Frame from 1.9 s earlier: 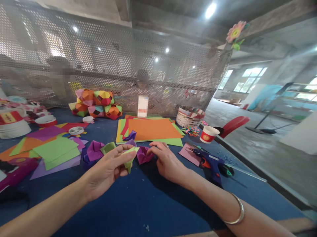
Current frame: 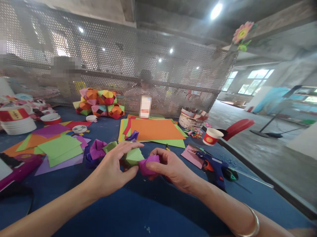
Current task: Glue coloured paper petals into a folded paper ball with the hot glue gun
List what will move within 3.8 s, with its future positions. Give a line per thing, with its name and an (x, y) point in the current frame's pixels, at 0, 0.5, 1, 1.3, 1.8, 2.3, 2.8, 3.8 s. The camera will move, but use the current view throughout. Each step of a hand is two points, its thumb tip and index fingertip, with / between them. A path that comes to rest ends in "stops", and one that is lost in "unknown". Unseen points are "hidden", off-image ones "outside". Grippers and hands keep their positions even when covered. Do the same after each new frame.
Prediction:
light green folded paper petal: (134, 157) (133, 156) (133, 158) (133, 157) (134, 162) (135, 162) (138, 173) (135, 164)
magenta folded paper petal: (150, 165) (152, 164) (152, 164) (152, 164) (152, 166) (151, 167) (151, 177) (149, 165)
left hand: (137, 164)/(145, 146) (141, 163)/(144, 149) (141, 167)/(142, 152) (141, 165)/(141, 150) (143, 173)/(144, 157) (143, 172)/(146, 154) (144, 186)/(153, 165) (141, 170)/(147, 153)
right hand: (143, 167)/(150, 162) (145, 164)/(152, 159) (146, 165)/(152, 161) (146, 161)/(152, 159) (144, 168)/(151, 163) (147, 167)/(148, 163) (145, 184)/(141, 159) (151, 155)/(142, 151)

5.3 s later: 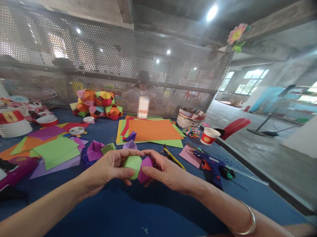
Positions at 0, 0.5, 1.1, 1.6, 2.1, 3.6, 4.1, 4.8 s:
light green folded paper petal: (132, 166) (134, 161) (132, 179) (118, 151) (121, 153) (133, 161) stops
magenta folded paper petal: (145, 169) (147, 167) (146, 180) (112, 133) (114, 136) (128, 148) stops
lilac folded paper petal: (130, 145) (130, 145) (130, 145) (130, 145) (128, 144) (149, 153) (146, 157) (145, 158)
left hand: (140, 173)/(144, 155) (141, 171)/(146, 149) (143, 194)/(150, 151) (124, 134)/(120, 135) (124, 139)/(122, 129) (140, 161)/(139, 155) (141, 162)/(139, 154) (140, 162)/(137, 156)
right hand: (140, 168)/(136, 158) (141, 163)/(139, 154) (139, 163)/(139, 158) (131, 171)/(127, 168) (131, 153)/(130, 152) (156, 160)/(157, 149) (152, 163)/(152, 152) (151, 164)/(151, 153)

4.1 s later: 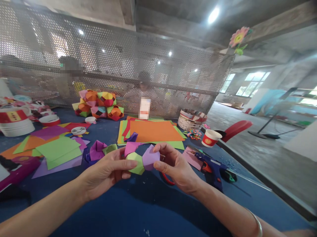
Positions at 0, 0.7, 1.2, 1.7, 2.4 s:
light green folded paper petal: (136, 163) (135, 164) (137, 169) (134, 174) (136, 191)
magenta folded paper petal: (131, 149) (131, 149) (133, 149) (133, 154) (139, 167)
lilac folded paper petal: (151, 159) (150, 160) (151, 162) (146, 172) (148, 195)
left hand: (144, 163)/(141, 155) (143, 163)/(140, 157) (142, 164)/(141, 153) (141, 161)/(140, 140) (142, 182)/(148, 155)
right hand: (155, 165)/(155, 154) (153, 166)/(154, 155) (156, 171)/(156, 158) (148, 185)/(147, 173) (136, 141)/(129, 132)

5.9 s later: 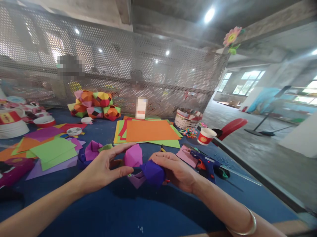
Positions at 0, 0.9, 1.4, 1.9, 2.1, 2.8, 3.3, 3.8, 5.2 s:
light green folded paper petal: hidden hidden (130, 155) (130, 146) (118, 159) (118, 169) (135, 149) (126, 165) hidden
magenta folded paper petal: (133, 157) (136, 162) (137, 163) (137, 163) (133, 166) (133, 168) (136, 160) (135, 166) (128, 160)
lilac folded paper petal: (137, 180) hidden hidden (139, 144) (128, 146) (125, 149) (132, 166) (141, 186) (126, 190)
dark blue folded paper petal: (153, 172) (153, 171) (153, 170) (144, 173) (139, 179) (136, 182) (146, 164) (151, 165) (143, 180)
left hand: (135, 167)/(138, 145) (132, 170)/(141, 149) (115, 167)/(147, 159) (126, 161)/(127, 134) (122, 143)/(132, 143) (120, 154)/(133, 144) (132, 172)/(137, 142) (139, 176)/(143, 148) (128, 161)/(134, 151)

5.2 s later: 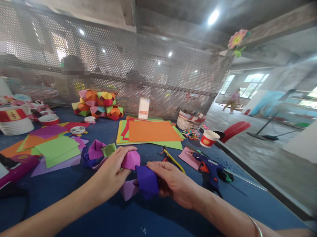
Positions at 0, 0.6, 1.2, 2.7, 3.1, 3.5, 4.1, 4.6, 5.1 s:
light green folded paper petal: hidden hidden hidden hidden (132, 167) (134, 159) (139, 152) (140, 151) (141, 151)
magenta folded paper petal: (131, 160) (132, 159) (133, 162) (136, 161) (138, 155) (144, 147) stops
lilac folded paper petal: (130, 190) (132, 189) (132, 191) (136, 190) (139, 185) (142, 170) (140, 168) stops
dark blue folded paper petal: (147, 181) (147, 178) (150, 181) (147, 175) (149, 171) (152, 161) (150, 160) stops
left hand: (132, 161)/(138, 151) (132, 162)/(138, 150) (134, 164)/(139, 155) (132, 166)/(141, 164) (136, 162)/(136, 143) (144, 177)/(137, 157) (140, 172)/(144, 161) (139, 171)/(145, 160) (137, 168)/(143, 158)
right hand: (145, 160)/(152, 178) (144, 160)/(153, 177) (145, 163)/(154, 176) (147, 158)/(152, 173) (147, 154)/(152, 168) (151, 147)/(153, 161) (148, 157)/(149, 161) (150, 155)/(151, 159) (150, 155)/(152, 163)

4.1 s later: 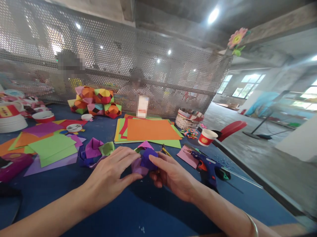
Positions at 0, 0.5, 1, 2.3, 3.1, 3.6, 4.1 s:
light green folded paper petal: (138, 151) (139, 150) (140, 149) hidden (145, 157) (149, 161) (148, 165)
magenta folded paper petal: (145, 145) (145, 145) (145, 145) (147, 146) (159, 144) (155, 148) (156, 154)
lilac folded paper petal: (139, 167) (139, 167) (137, 166) (137, 165) (132, 157) (134, 153) (126, 164)
dark blue folded paper petal: (149, 159) (150, 157) (150, 157) (148, 158) (145, 142) (142, 138) (135, 155)
left hand: (139, 171)/(143, 159) (138, 170)/(144, 159) (136, 166)/(142, 156) (134, 164)/(147, 154) (134, 150)/(139, 143) (130, 145)/(133, 133) (133, 162)/(141, 145)
right hand: (147, 155)/(148, 160) (149, 153)/(149, 158) (149, 153)/(151, 161) (142, 157)/(144, 163) (165, 138)/(158, 140) (161, 142)/(151, 140) (146, 166)/(150, 148)

